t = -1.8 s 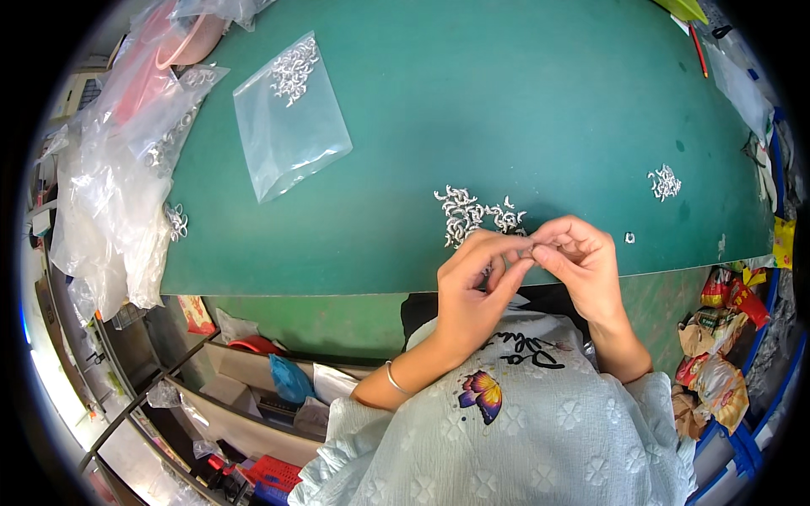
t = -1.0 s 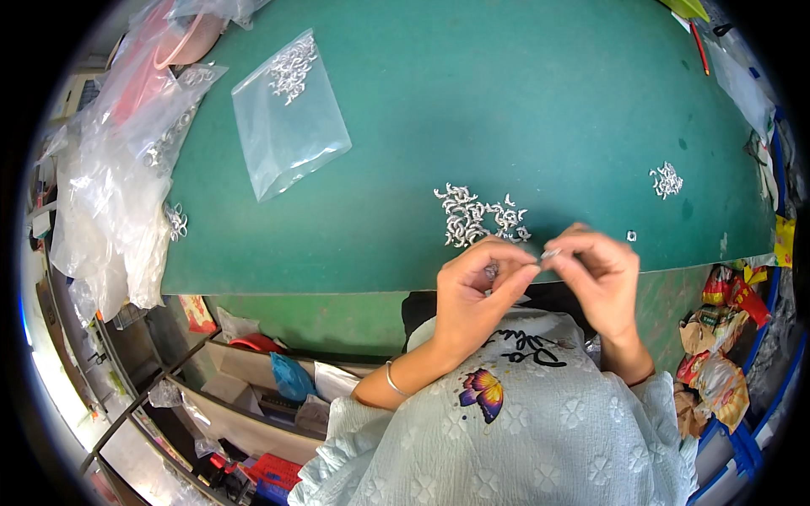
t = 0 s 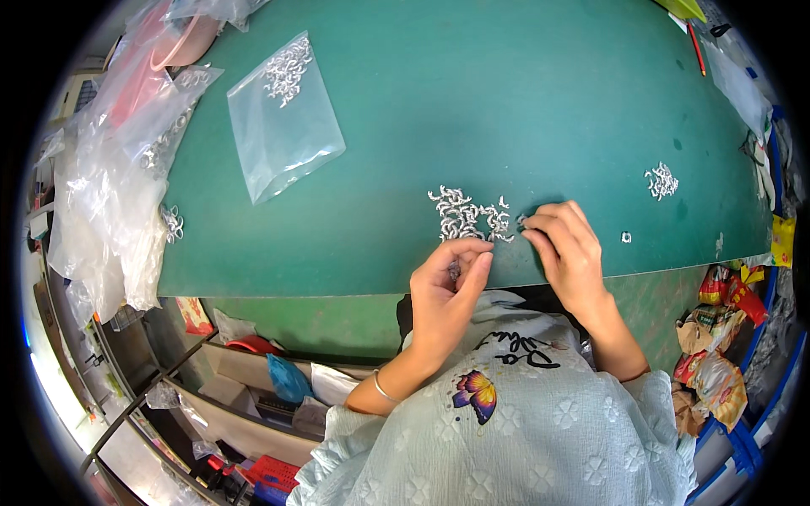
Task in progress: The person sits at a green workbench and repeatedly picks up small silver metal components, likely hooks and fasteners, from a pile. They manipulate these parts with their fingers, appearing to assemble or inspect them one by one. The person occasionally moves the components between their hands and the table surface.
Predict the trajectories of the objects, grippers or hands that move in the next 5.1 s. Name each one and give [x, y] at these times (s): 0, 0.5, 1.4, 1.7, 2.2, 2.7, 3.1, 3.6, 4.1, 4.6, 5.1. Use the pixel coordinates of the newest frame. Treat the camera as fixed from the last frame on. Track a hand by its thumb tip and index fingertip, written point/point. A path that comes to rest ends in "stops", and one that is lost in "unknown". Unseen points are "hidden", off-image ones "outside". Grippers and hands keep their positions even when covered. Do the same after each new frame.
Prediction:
handful of small silver metal parts: [454, 269] [476, 266] [475, 264] [475, 264] [481, 267] [478, 264] [475, 264] [471, 265] [476, 271] [471, 271] [467, 271]
small curved silver part: hidden [538, 239] [516, 267] hidden hidden hidden hidden hidden hidden hidden hidden
small curved silver part: [520, 220] [520, 220] [520, 220] [521, 218] [525, 258] [580, 212] hidden hidden hidden hidden hidden
small curved silver part: hidden hidden hidden hidden hidden hidden hidden [521, 237] [520, 262] hidden hidden
small curved silver part: hidden hidden hidden hidden hidden hidden hidden hidden hidden [502, 234] [513, 255]
left hand: [486, 259]/[487, 245] [514, 265]/[516, 241] [506, 266]/[508, 264] [496, 263]/[502, 256] [520, 269]/[521, 251] [514, 263]/[513, 241] [480, 245]/[494, 229] [504, 262]/[505, 238] [512, 268]/[511, 255] [470, 263]/[477, 259] [504, 269]/[503, 247]
right hand: [529, 232]/[534, 222] [542, 233]/[541, 221] [536, 241]/[539, 225] [531, 224]/[534, 210] [532, 260]/[538, 243] [600, 217]/[603, 212] [590, 212]/[592, 197] [528, 235]/[531, 229] [523, 269]/[528, 256] [511, 242]/[514, 224] [521, 259]/[524, 247]

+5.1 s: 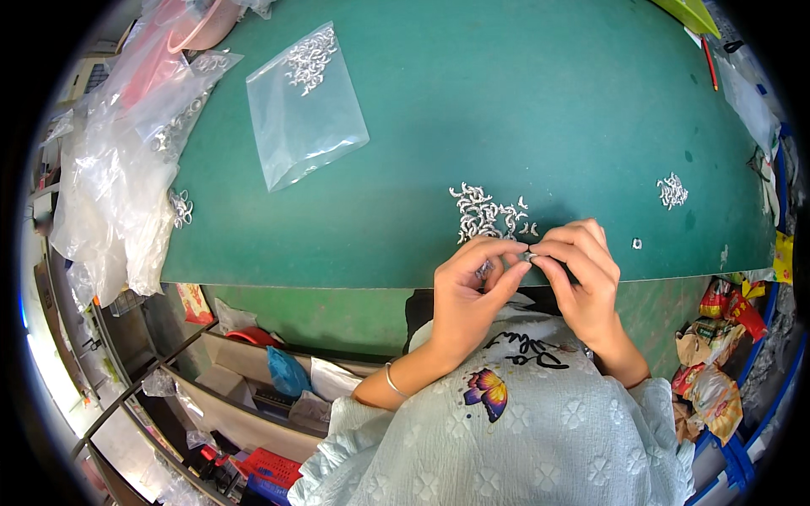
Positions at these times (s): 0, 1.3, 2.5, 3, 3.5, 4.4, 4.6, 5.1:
handful of small silver metal parts: [483, 269] [494, 267] [485, 248] [484, 262] [482, 275] [461, 265] [457, 262] [468, 271]
small curved silver part: hidden hidden hidden [504, 252] [523, 267] hidden hidden hidden
left hand: [520, 269]/[520, 248] [524, 267]/[527, 252] [509, 244]/[509, 230] [466, 241]/[475, 226] [516, 276]/[516, 259] [472, 252]/[489, 240] [473, 251]/[488, 237] [494, 264]/[505, 258]
right hand: [537, 260]/[541, 248] [542, 264]/[545, 257] [539, 229]/[541, 221] [518, 258]/[522, 251] [527, 267]/[534, 261] [522, 243]/[523, 229] [520, 247]/[521, 231] [518, 268]/[522, 260]

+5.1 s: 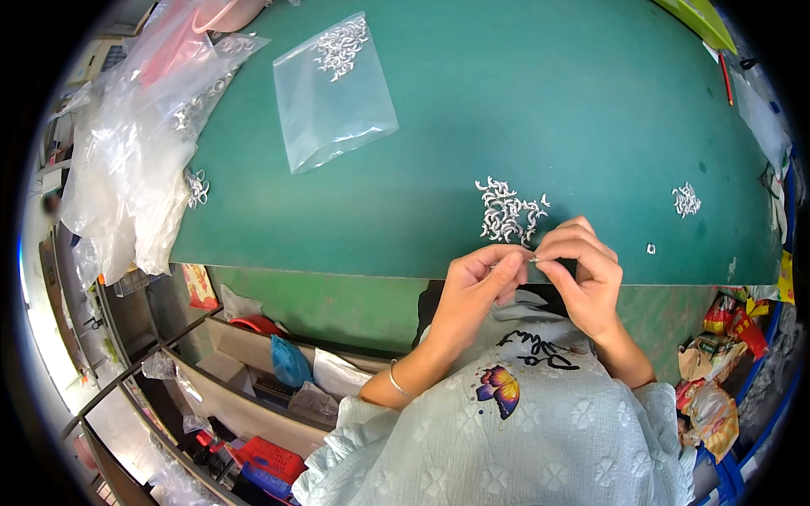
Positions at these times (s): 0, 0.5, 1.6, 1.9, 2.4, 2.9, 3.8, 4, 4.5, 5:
handful of small silver metal parts: [490, 263] [500, 272] [468, 273] hidden hidden hidden hidden hidden hidden [509, 297]
left hand: [515, 258]/[525, 253] [530, 276]/[531, 261] [495, 261]/[499, 255] [498, 258]/[500, 249] [496, 237]/[497, 225] [518, 250]/[516, 234] [490, 236]/[510, 247] [482, 245]/[506, 248] [526, 261]/[528, 255] [545, 295]/[549, 286]
right hand: [539, 263]/[544, 255] [542, 270]/[547, 261] [542, 225]/[547, 211] [531, 215]/[531, 204] [531, 214]/[532, 204] [532, 244]/[536, 236] [521, 205]/[512, 192] [527, 200]/[521, 193] [545, 253]/[543, 248] [559, 294]/[562, 287]

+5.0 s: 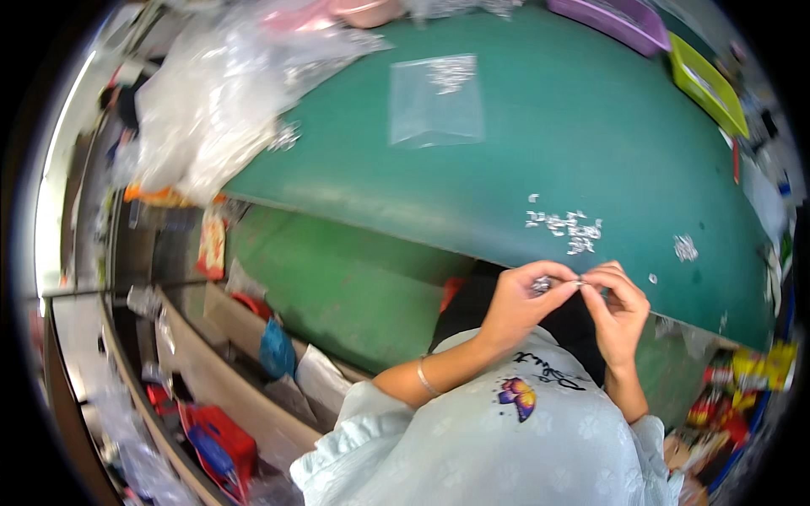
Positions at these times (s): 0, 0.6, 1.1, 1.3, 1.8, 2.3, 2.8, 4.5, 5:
handful of small silver metal parts: [542, 285] [550, 282] [562, 281] [573, 280] [589, 277] [591, 280] stops
small curved silver part: [580, 282] [583, 284] [596, 285] [607, 288] [624, 288] [629, 290] stops
left hand: [570, 287]/[574, 281] [576, 292]/[580, 281] [586, 293]/[591, 283] [597, 293]/[603, 284] [613, 292]/[619, 285] [616, 293]/[622, 287] stops
right hand: [581, 288]/[585, 279] [589, 288]/[594, 278] [596, 290]/[606, 280] [602, 291]/[614, 282] [616, 291]/[630, 280] [622, 292]/[633, 285] [627, 292]/[635, 284] [627, 290]/[634, 285] [622, 297]/[634, 288]

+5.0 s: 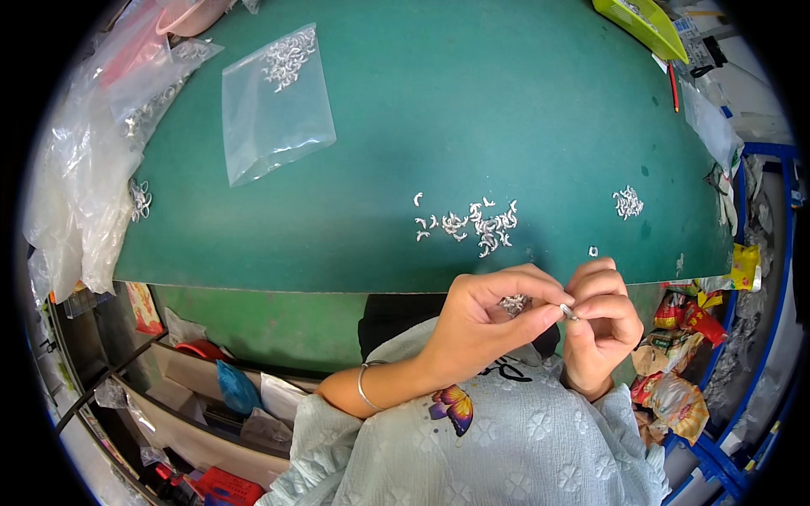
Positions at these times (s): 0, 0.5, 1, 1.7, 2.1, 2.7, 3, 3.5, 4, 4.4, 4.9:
handful of small silver metal parts: [513, 304] [511, 301] hidden hidden hidden [459, 265] [462, 262] [464, 277] [434, 268] [444, 270] [457, 258]
small curved silver part: [567, 311] [566, 309] [630, 203] hidden hidden hidden hidden hidden hidden hidden hidden
small curved silver part: hidden hidden hidden hidden hidden hidden [516, 229] [516, 263] [623, 207] hidden hidden
left hand: [545, 315]/[558, 304] [543, 304]/[556, 295] [437, 244]/[454, 235] [455, 259]/[476, 248] [461, 263]/[480, 254] [496, 263]/[493, 239] [502, 259]/[498, 233] [508, 272]/[509, 258] [466, 254]/[471, 243] [474, 258]/[479, 249] [489, 253]/[492, 232]
right hand: [556, 319]/[571, 308] [559, 310]/[573, 306] [625, 209]/[630, 203] [528, 220]/[532, 211] [518, 225]/[514, 209] [518, 221]/[515, 214] [520, 233]/[521, 224] [516, 267]/[521, 256] [625, 211]/[628, 206] [539, 226]/[544, 220] [524, 242]/[530, 232]

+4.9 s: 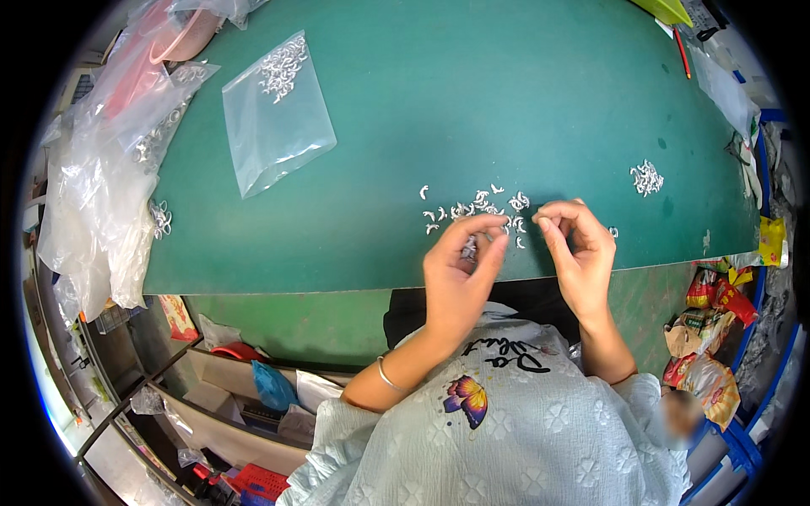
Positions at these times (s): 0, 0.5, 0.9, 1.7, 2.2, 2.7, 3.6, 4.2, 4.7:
handful of small silver metal parts: [468, 249] [453, 268] [462, 280] hidden hidden hidden hidden hidden [474, 275]
left hand: [501, 241]/[502, 220] [479, 251]/[487, 240] [488, 266]/[495, 256] [479, 251]/[477, 240] [481, 222]/[475, 213] [494, 239]/[493, 226] [466, 238]/[468, 228] [516, 259]/[519, 240] [517, 265]/[519, 253]
right hand: [537, 228]/[542, 216] [524, 247]/[529, 236] [509, 239]/[514, 217] [494, 222]/[489, 203] [517, 224]/[517, 209] [555, 214]/[559, 206] [525, 225]/[528, 212] [538, 244]/[527, 234] [533, 266]/[531, 248]

